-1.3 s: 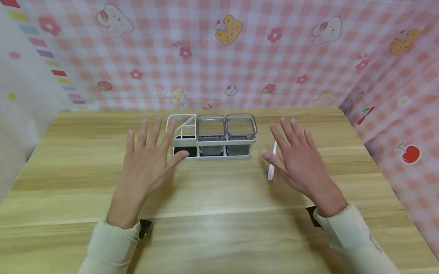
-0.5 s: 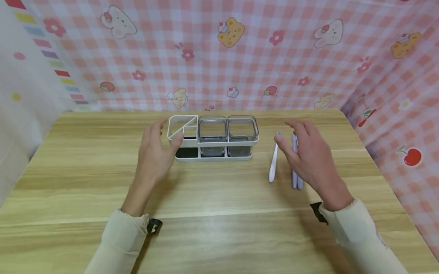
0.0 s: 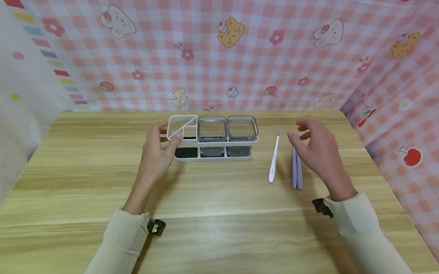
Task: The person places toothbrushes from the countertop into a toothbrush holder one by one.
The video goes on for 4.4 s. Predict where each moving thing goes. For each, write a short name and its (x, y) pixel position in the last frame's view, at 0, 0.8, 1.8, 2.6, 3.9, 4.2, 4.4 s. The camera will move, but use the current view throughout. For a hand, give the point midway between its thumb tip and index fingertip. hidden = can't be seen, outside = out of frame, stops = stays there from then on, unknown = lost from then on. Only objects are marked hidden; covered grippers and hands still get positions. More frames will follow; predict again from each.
light blue toothbrush: (299, 161) (299, 161) (298, 162) (302, 162) (297, 146) (295, 141) (294, 136)
right hand: (288, 129) (296, 136) (294, 149) (295, 150) (296, 134) (294, 129) (293, 124)

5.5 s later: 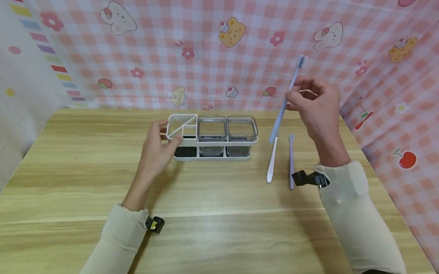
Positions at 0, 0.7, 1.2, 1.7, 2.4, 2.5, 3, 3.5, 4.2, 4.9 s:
light blue toothbrush: (287, 100) (264, 87) (239, 80) (215, 80) (187, 92) (185, 94) (180, 105) (183, 117) (184, 123) (185, 126)
right hand: (285, 91) (263, 80) (237, 77) (214, 78) (187, 90) (184, 92) (178, 101) (180, 113) (182, 121) (183, 123)

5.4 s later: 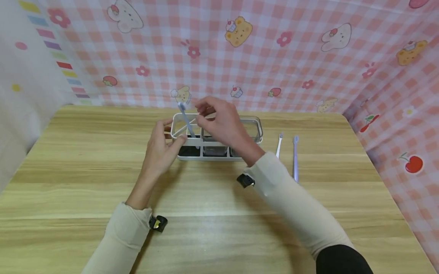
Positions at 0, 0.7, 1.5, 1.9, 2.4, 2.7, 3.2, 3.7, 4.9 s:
purple toothbrush: (296, 163) (296, 163) (296, 163) (296, 163) (296, 163) (296, 163) (296, 163) (295, 163) (293, 152)
right hand: (196, 113) (226, 101) (269, 103) (284, 111) (291, 123) (290, 132) (288, 143) (291, 148) (287, 135)

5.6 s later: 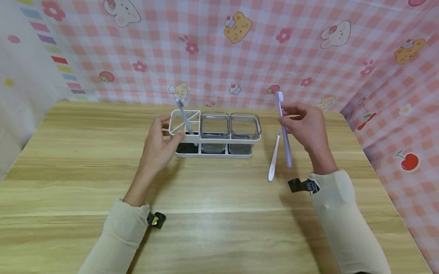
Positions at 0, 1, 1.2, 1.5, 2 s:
purple toothbrush: (284, 130) (247, 107) (240, 104) (230, 101) (216, 93)
right hand: (276, 112) (240, 92) (233, 89) (224, 86) (212, 80)

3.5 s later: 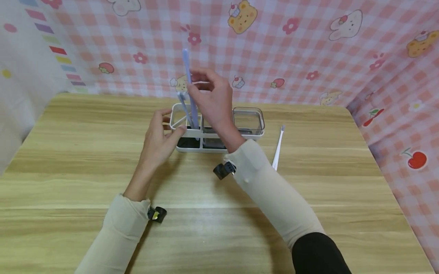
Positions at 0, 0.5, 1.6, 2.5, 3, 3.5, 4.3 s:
purple toothbrush: (191, 90) (192, 101) (194, 113) stops
right hand: (189, 80) (191, 91) (193, 106) (202, 102) (221, 99) (252, 100) (283, 100)

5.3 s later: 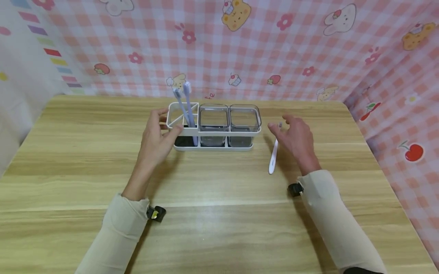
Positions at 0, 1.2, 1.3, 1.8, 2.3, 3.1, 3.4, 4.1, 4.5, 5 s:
white toothbrush: (275, 149) (281, 149) (281, 149) (284, 141) (283, 133) (266, 107) (260, 100) (246, 91) (232, 85) (217, 85)
right hand: (273, 120) (276, 136) (275, 136) (279, 128) (279, 118) (264, 93) (258, 85) (245, 77) (235, 72) (222, 73)

